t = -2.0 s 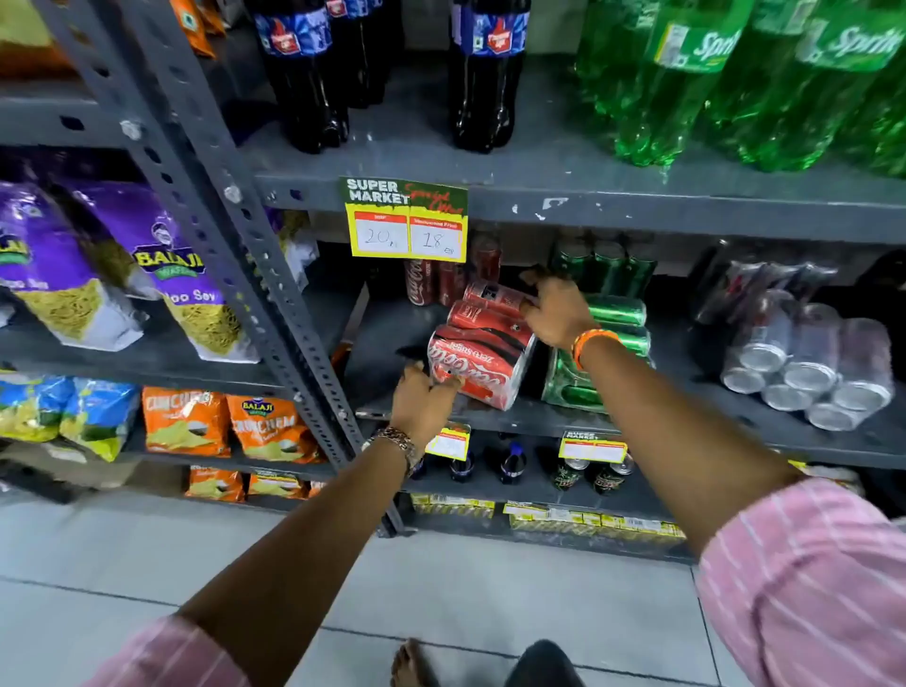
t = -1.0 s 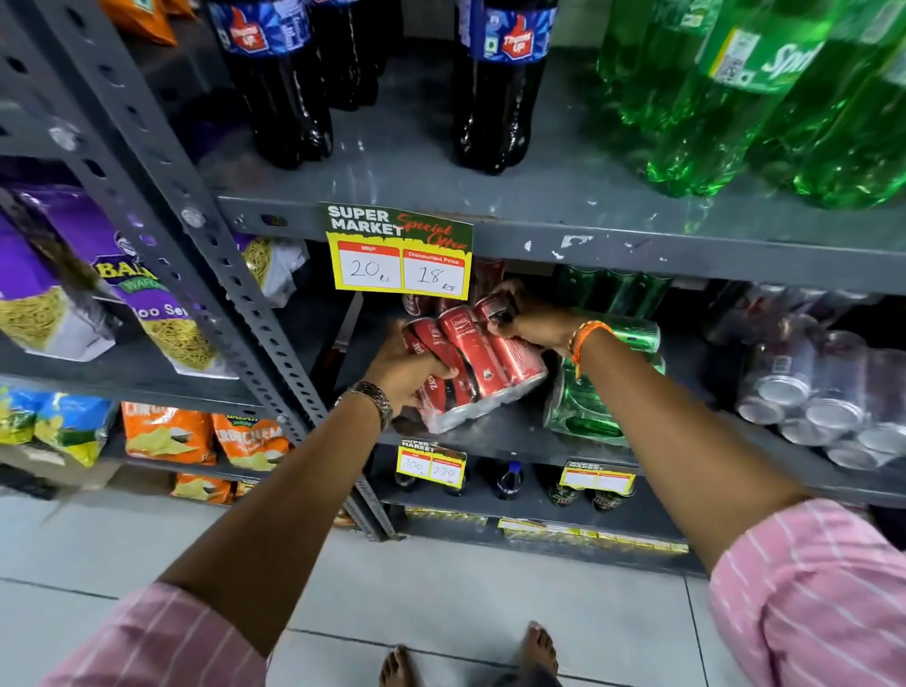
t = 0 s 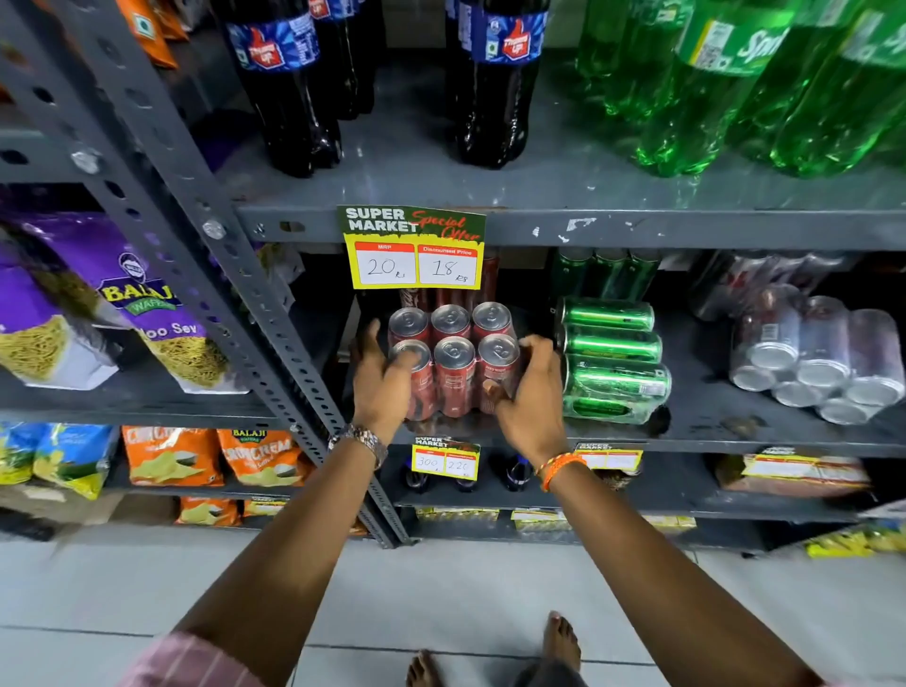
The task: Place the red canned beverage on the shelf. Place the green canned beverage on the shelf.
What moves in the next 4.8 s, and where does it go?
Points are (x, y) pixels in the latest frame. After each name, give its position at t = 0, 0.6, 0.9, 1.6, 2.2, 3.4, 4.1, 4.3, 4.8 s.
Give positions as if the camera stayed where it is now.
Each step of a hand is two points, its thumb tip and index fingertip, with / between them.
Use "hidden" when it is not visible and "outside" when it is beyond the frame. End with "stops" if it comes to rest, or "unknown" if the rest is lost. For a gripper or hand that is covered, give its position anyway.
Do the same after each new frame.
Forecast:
red Coca-Cola can six-pack: (453, 360) (453, 358) (444, 356) (454, 361) (437, 359) (423, 363) stops
green Sprite can six-pack: (612, 361) (612, 361) (612, 361) (612, 361) (612, 361) (612, 361) (614, 360) (609, 361) (605, 334)
left hand: (416, 348)/(377, 320) (411, 322)/(410, 328) (405, 310)/(425, 331) (440, 279)/(434, 276) (392, 340)/(370, 343) (707, 382)/(563, 367) (655, 354)/(554, 370) (599, 356)/(594, 367) (599, 357)/(557, 341)
right hand: (496, 390)/(521, 346) (502, 346)/(506, 326) (492, 319)/(494, 310) (457, 375)/(487, 362) (493, 336)/(480, 321) (655, 315)/(646, 309) (637, 306)/(628, 324) (617, 306)/(618, 312) (636, 306)/(642, 292)

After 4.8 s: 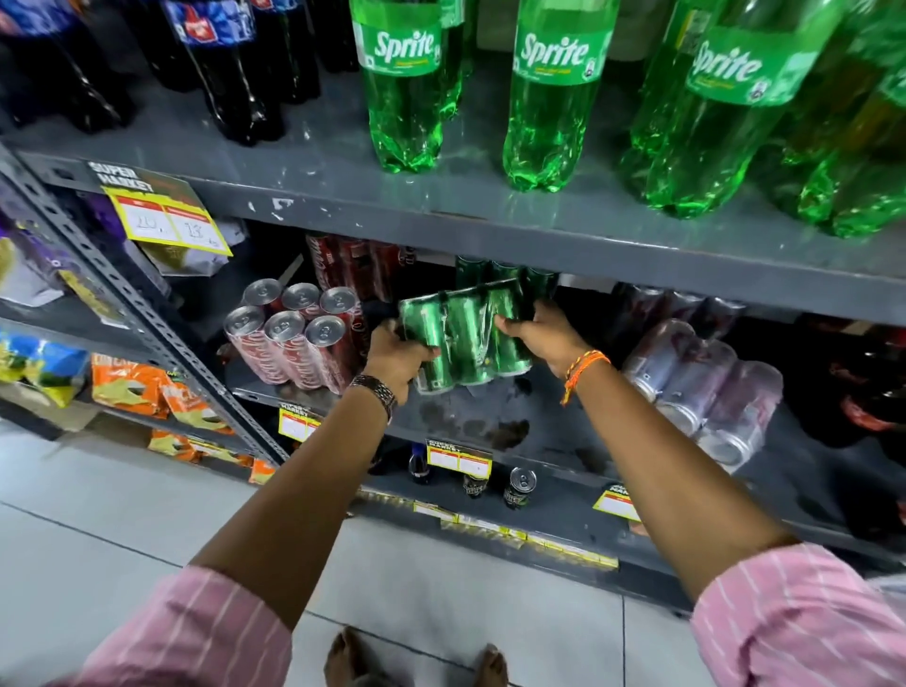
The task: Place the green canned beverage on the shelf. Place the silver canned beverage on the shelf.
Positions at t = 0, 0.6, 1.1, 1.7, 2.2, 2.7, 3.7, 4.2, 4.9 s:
green Sprite can six-pack: (464, 336) (462, 352) (465, 354) (464, 365) (464, 360) (466, 357) (458, 358) stops
silver Diet Coke can six-pack: (699, 392) (699, 392) (699, 392) (699, 392) (699, 392) (699, 392) (699, 392) (686, 398) (674, 389)
left hand: (440, 356)/(415, 334) (441, 394)/(407, 357) (441, 304)/(437, 307) (437, 342)/(440, 350) (473, 272)/(479, 297) (414, 316)/(414, 325) (626, 377)/(604, 344) (687, 363)/(659, 365) (623, 414)/(612, 374)
right hand: (486, 312)/(524, 303) (491, 387)/(515, 362) (485, 361)/(525, 367) (504, 325)/(508, 323) (452, 377)/(491, 377) (518, 358)/(522, 338) (764, 387)/(770, 385) (731, 391)/(744, 411) (703, 433)/(745, 413)

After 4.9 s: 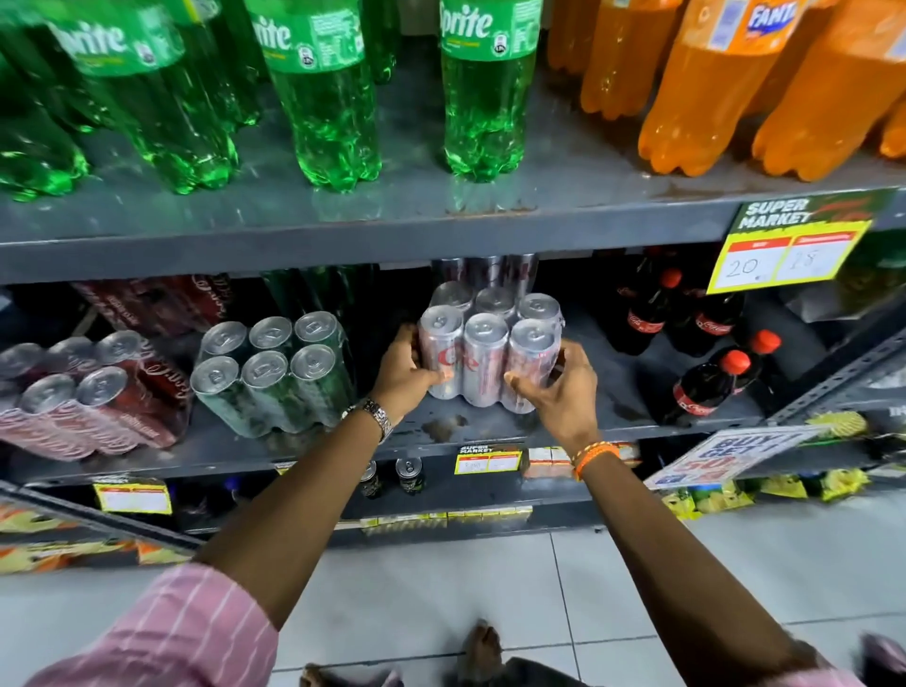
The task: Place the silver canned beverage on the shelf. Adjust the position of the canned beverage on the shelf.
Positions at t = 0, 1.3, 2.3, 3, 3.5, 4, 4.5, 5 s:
green Sprite can six-pack: (273, 373) (273, 373) (273, 373) (273, 373) (273, 373) (273, 373) (278, 373) (303, 380)
silver Diet Coke can six-pack: (490, 344) (486, 353) (494, 350) (504, 362) (504, 365) (513, 364) stops
left hand: (445, 381)/(431, 345) (477, 279)/(485, 274) (457, 394)/(445, 362) (481, 408)/(454, 376) (479, 411)/(453, 372) (365, 431)/(345, 393) (251, 410)/(222, 375) (268, 422)/(249, 388)
right hand: (510, 378)/(541, 349) (515, 353)/(546, 347) (537, 382)/(546, 365) (552, 388)/(549, 386) (551, 386)/(546, 381) (475, 412)/(493, 391) (307, 398)/(329, 371) (336, 405)/(358, 386)

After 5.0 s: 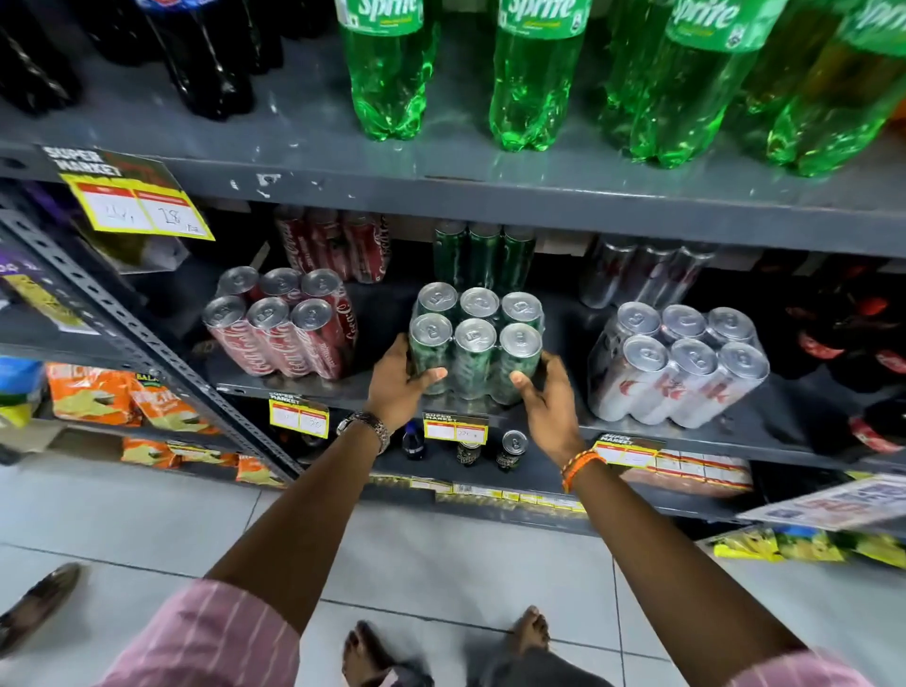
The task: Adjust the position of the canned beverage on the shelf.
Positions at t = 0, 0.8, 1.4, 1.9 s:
left hand: (443, 373)/(426, 340) (442, 375)/(424, 341) (234, 358)/(224, 343) (232, 347)/(219, 333)
right hand: (513, 370)/(526, 357) (512, 374)/(539, 349) (310, 352)/(324, 334) (307, 356)/(323, 342)

